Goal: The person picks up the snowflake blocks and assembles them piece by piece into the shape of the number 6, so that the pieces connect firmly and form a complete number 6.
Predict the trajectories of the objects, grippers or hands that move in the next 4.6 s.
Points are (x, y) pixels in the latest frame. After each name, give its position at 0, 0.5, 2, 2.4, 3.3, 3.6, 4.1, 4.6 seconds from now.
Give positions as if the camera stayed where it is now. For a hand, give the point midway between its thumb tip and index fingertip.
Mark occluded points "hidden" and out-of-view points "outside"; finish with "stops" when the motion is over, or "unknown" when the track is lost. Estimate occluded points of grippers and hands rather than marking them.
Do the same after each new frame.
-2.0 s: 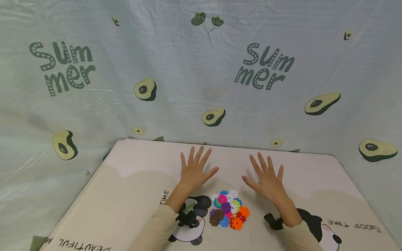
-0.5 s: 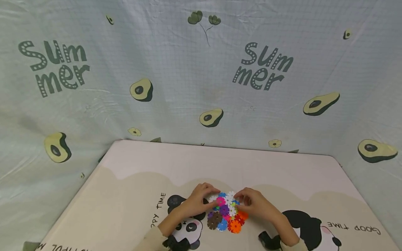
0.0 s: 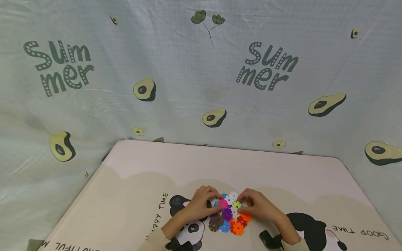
pink snowflake block: (223, 204) (224, 206) (226, 202) (226, 202) (224, 204) (223, 202) (220, 207) (220, 212)
right hand: (235, 206) (235, 205) (232, 202) (231, 203) (229, 205) (229, 203) (226, 207) (230, 204)

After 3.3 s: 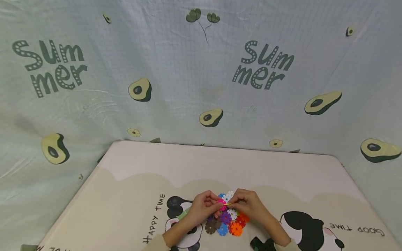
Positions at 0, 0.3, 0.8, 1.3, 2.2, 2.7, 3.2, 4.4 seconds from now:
pink snowflake block: (222, 204) (221, 202) (218, 207) (218, 212) (218, 212) (217, 205) (216, 206) (216, 218)
yellow-green snowflake block: (228, 204) (227, 203) hidden hidden (224, 203) (225, 203) (224, 205) (221, 211)
white snowflake block: (232, 214) (232, 214) (232, 214) (232, 214) (232, 208) (232, 200) (231, 202) (227, 206)
right hand: (227, 205) (226, 203) (224, 207) (228, 204) (232, 206) (233, 198) (230, 198) (224, 198)

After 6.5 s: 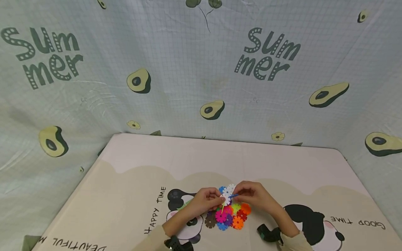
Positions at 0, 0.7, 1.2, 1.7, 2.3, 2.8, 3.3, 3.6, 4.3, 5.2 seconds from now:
pink snowflake block: (221, 216) (220, 219) (223, 216) (218, 224) (221, 223) (223, 223) (223, 223) (223, 222) (221, 223) (220, 226)
yellow-green snowflake block: (223, 208) (222, 211) (223, 208) (218, 216) (220, 216) (221, 215) (222, 215) (221, 214) (221, 216) (220, 218)
white snowflake block: (226, 200) (226, 203) (226, 200) (220, 208) stops
blue snowflake block: (232, 197) (232, 199) (230, 195) (226, 199) (225, 199) (225, 198) (226, 198) (225, 197) hidden (222, 205)
white snowflake block: (231, 188) (231, 188) (231, 188) (231, 188) (232, 190) (233, 191) (237, 193) (236, 194) (232, 194) (229, 197)
right hand: (232, 197) (229, 199) (230, 194) (226, 198) (228, 192) (229, 192) (232, 192) (233, 190) (229, 190) (225, 192)

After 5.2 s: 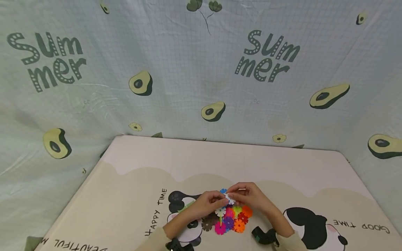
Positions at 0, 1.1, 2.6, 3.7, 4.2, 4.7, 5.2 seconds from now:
pink snowflake block: (220, 228) (225, 231) (232, 235) stops
yellow-green snowflake block: (220, 220) (221, 224) (228, 226) stops
white snowflake block: (220, 211) (218, 214) (222, 218) (223, 222) stops
white snowflake block: (230, 199) (226, 198) (225, 201) (222, 206) stops
right hand: (226, 194) (227, 196) (229, 195) (224, 196) (225, 201) (226, 203) (229, 196)

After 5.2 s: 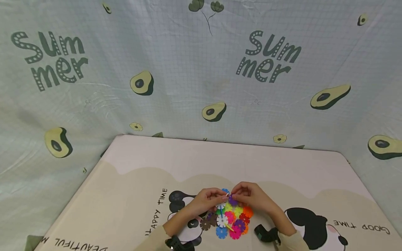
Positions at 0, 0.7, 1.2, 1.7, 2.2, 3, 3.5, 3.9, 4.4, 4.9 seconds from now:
white snowflake block: (227, 195) (228, 196) (229, 196) (229, 194) (229, 196) (229, 197) (231, 195) (230, 195) (220, 195) (220, 199)
purple snowflake block: (233, 200) (235, 193) (234, 191) (234, 192) (234, 193) (234, 193) (235, 191) (235, 190) (225, 190) (225, 192)
left hand: (224, 197) (225, 198) (223, 200) (221, 198) (221, 198) (221, 199) (223, 198) (222, 198) (219, 188) (220, 193)
right hand: (230, 196) (231, 189) (232, 189) (232, 189) (232, 190) (232, 192) (234, 188) (236, 187) (243, 210) (244, 204)

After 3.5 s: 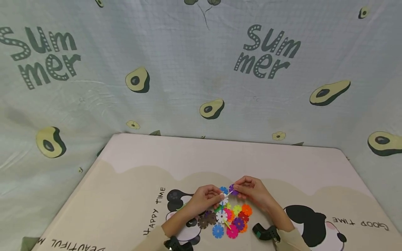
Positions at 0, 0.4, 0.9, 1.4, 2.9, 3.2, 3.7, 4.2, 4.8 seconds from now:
pink snowflake block: (232, 231) (233, 231) (232, 229) (237, 231) (241, 237) (240, 237) (240, 240) (240, 239) (238, 242)
yellow-green snowflake block: (227, 224) (228, 224) (225, 223) (229, 227) (233, 234) (232, 234) (232, 235) (232, 234) (229, 237)
white snowflake block: (222, 217) (222, 217) (218, 218) (221, 223) (225, 230) stops
blue snowflake block: (221, 208) (221, 209) (216, 209) (218, 215) (220, 222) stops
white snowflake block: (224, 200) (224, 200) (214, 201) (214, 206) (216, 213) stops
white snowflake block: (229, 194) (229, 194) (218, 194) (219, 197) (219, 203) (219, 204) (220, 202) stops
purple snowflake block: (234, 190) (234, 189) (223, 188) (223, 191) (223, 197) (222, 198) (226, 192) (229, 189) (228, 193)
orange snowflake block: (247, 210) (247, 210) (246, 207) (245, 204) (232, 195) (231, 196) (235, 192) stops
left hand: (221, 196) (220, 196) (217, 187) (219, 191) (219, 198) (219, 199) (218, 193) (214, 200) (212, 212)
right hand: (232, 186) (234, 185) (241, 208) (242, 202) (228, 195) (226, 197) (230, 193) stops

